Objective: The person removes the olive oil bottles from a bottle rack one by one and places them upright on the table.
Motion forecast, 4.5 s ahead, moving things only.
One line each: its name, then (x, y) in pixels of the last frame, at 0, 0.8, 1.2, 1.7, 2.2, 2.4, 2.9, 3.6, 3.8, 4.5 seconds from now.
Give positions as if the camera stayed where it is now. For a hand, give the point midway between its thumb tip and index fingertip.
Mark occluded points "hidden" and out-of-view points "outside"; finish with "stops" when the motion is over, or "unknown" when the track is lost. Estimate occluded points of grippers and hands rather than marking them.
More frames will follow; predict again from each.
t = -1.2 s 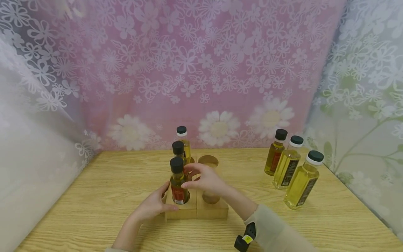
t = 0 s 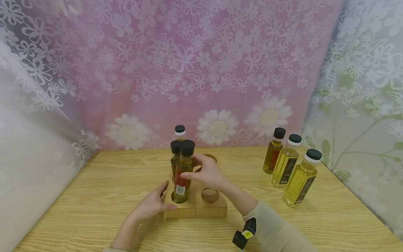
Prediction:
dark olive oil bottle with red label and black cap: (184, 172) (223, 148) (236, 147) (239, 151) (236, 151) stops
right hand: (187, 167) (226, 145) (239, 144) (242, 146) (239, 146) (240, 145) (242, 144) (247, 151) (240, 151) (210, 150)

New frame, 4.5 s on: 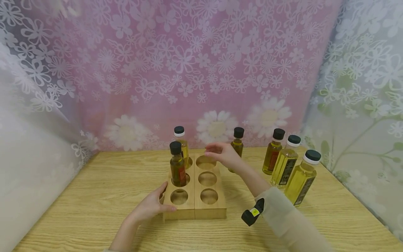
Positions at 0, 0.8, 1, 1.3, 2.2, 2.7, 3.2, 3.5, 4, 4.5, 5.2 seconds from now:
dark olive oil bottle with red label and black cap: (178, 166) (178, 166) (178, 166) (178, 166) (179, 166) (182, 159) (189, 153) (199, 150) (218, 148) (232, 149) (240, 159)
right hand: (209, 151) (187, 158) (183, 159) (181, 162) (181, 162) (184, 155) (192, 148) (203, 144) (222, 142) (236, 143) (244, 153)

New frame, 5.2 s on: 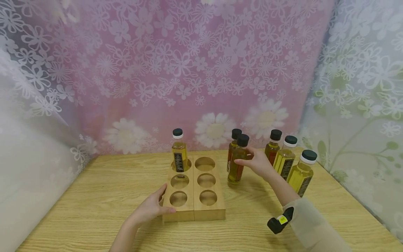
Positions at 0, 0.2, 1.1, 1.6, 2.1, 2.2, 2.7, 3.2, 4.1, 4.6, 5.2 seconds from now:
right hand: (242, 154) (244, 155) (243, 158) (244, 158) (253, 161) (253, 161) (239, 161) (218, 155) (196, 149) (189, 145) (184, 147)

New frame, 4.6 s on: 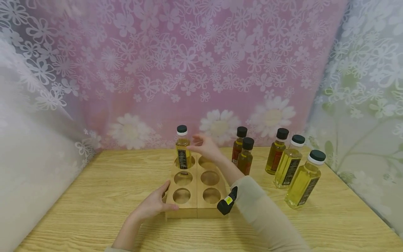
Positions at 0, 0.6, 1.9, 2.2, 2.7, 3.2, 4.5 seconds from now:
yellow olive oil bottle with black label and white-rimmed cap: (183, 148) (184, 147) (195, 139) (203, 139) (219, 145) (241, 149) (255, 179)
right hand: (194, 141) (189, 143) (199, 131) (208, 131) (226, 137) (248, 141) (264, 170)

